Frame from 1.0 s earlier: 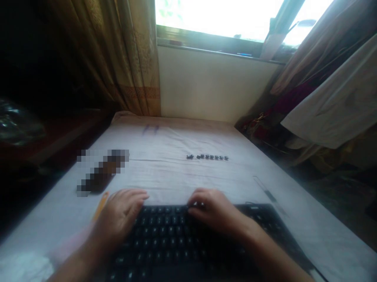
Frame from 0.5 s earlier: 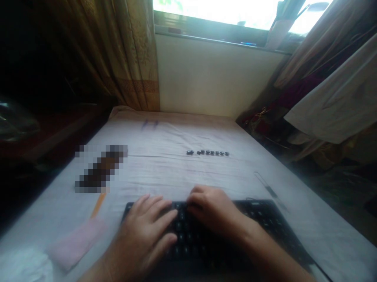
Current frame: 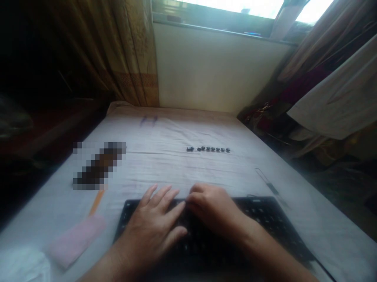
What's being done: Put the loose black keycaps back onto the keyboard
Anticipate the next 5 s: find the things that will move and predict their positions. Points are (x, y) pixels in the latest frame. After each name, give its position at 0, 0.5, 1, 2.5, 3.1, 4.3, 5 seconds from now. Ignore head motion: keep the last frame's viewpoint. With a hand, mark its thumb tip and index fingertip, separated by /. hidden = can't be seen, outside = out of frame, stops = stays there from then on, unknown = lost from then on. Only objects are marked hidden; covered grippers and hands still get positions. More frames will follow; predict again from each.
black keycap: (188, 149) (188, 149) (188, 149) (195, 201) (192, 204) (195, 200) hidden
left hand: (187, 226)/(187, 203) (170, 210)/(175, 196) unknown
right hand: (188, 203)/(189, 208) (199, 191)/(195, 194) (201, 157)/(198, 158) (199, 204)/(193, 203) (195, 205)/(191, 205) (197, 200)/(192, 201) (202, 192)/(202, 197)

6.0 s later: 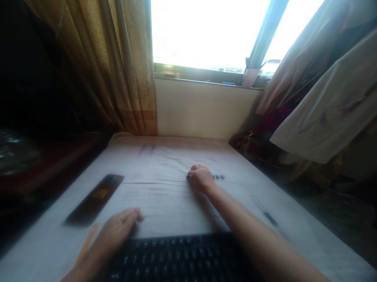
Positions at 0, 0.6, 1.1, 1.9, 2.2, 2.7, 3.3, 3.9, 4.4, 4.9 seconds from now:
black keycap: (188, 177) (199, 230) (201, 238) (199, 238) (199, 238) (200, 239) (196, 237) hidden hidden hidden
left hand: (139, 209)/(141, 222) (149, 220)/(151, 223) (190, 264)/(200, 246) (193, 264)/(198, 244) (192, 263)/(198, 243) (189, 259)/(192, 240) (192, 261)/(198, 243) (187, 257)/(194, 244) (188, 257)/(195, 241) (189, 257)/(197, 244)
right hand: (192, 178)/(188, 178) (203, 230)/(197, 227) (201, 243)/(195, 239) (200, 239)/(196, 239) (200, 241)/(197, 239) (200, 240)/(198, 240) (195, 242)/(197, 249) (204, 201)/(201, 206) (197, 177)/(196, 179) (196, 175)/(194, 175)

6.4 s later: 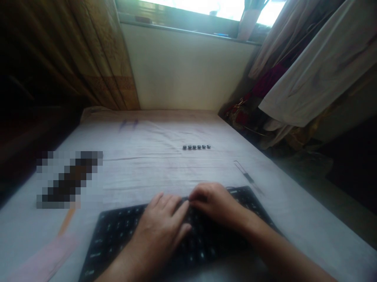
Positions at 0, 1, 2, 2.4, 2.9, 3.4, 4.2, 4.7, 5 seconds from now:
black keycap: (185, 147) (185, 147) (192, 174) (195, 197) (196, 196) hidden hidden hidden hidden
left hand: (186, 220)/(191, 203) (169, 206)/(173, 201) (170, 207)/(172, 201) (184, 214)/(191, 199) (187, 216)/(194, 199) (190, 214)/(194, 199) (171, 199)/(170, 207) stops
right hand: (193, 202)/(189, 202) (196, 154)/(192, 154) (194, 175)/(191, 174) (198, 199)/(194, 199) (197, 197)/(196, 202) (204, 193)/(197, 193) (190, 146)/(189, 144) (185, 146)/(186, 147) (184, 148)/(184, 148)

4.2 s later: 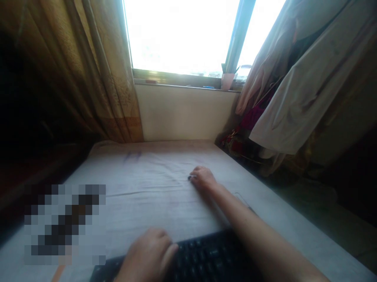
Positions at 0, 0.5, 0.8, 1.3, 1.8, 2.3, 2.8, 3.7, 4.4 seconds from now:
black keycap: (190, 179) (187, 180) (186, 182) (185, 183) (204, 231) (207, 238) (207, 239) hidden hidden
black keycap: (195, 179) (195, 179) (195, 179) (195, 179) (195, 179) (195, 179) (195, 179) (195, 179) (214, 215)
left hand: (173, 243)/(172, 255) (174, 243)/(172, 254) (174, 244)/(172, 254) (175, 244)/(172, 254) (176, 251)/(179, 242) (196, 263)/(206, 243) (202, 263)/(206, 245) (178, 236)/(174, 248) (180, 237)/(175, 248)
right hand: (191, 178)/(190, 176) (186, 178)/(187, 179) (185, 180)/(185, 180) (184, 181)/(185, 183) (204, 230)/(203, 230) (205, 241)/(211, 245) (210, 240)/(206, 240) (196, 179)/(196, 178) (216, 216)/(213, 215)

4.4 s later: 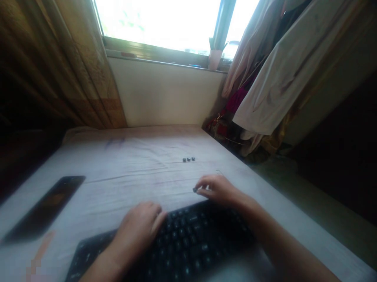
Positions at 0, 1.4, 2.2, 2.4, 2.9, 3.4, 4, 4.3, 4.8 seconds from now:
black keycap: (195, 190) (194, 206) hidden hidden hidden hidden hidden hidden hidden
black keycap: (184, 160) (184, 160) (184, 160) (184, 160) (184, 159) (200, 207) (198, 209) stops
left hand: (164, 211)/(160, 221) (187, 224)/(192, 212) (157, 213)/(158, 224) (156, 212)/(159, 221) (157, 212)/(159, 219) (178, 227)/(184, 212) (191, 229)/(197, 213) stops
right hand: (197, 190)/(194, 190) (198, 205)/(194, 210) (197, 178)/(195, 180) (189, 160)/(186, 159) (185, 163)/(183, 162) (203, 212)/(196, 210) (198, 211)/(193, 210) stops

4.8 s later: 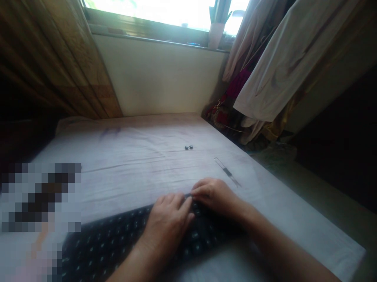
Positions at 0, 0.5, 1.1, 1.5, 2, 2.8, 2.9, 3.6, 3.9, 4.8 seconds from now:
black keycap: (187, 148) (187, 148) (187, 148) (187, 148) (187, 148) (186, 149) (187, 148) (199, 193) stops
left hand: (189, 212)/(192, 200) (190, 212)/(192, 201) (180, 209)/(184, 199) (168, 203)/(172, 204) (168, 202)/(170, 206) (168, 202)/(170, 207) (168, 202)/(171, 206) (189, 217)/(196, 200) (196, 217)/(200, 196) (196, 217)/(198, 199)
right hand: (193, 197)/(188, 197) (193, 197)/(188, 199) (196, 184)/(193, 188) (196, 184)/(193, 188) (192, 168)/(191, 172) (185, 150)/(186, 148) (187, 151)/(187, 151) (203, 196)/(199, 199) (201, 194)/(198, 198) (199, 197)/(196, 198)

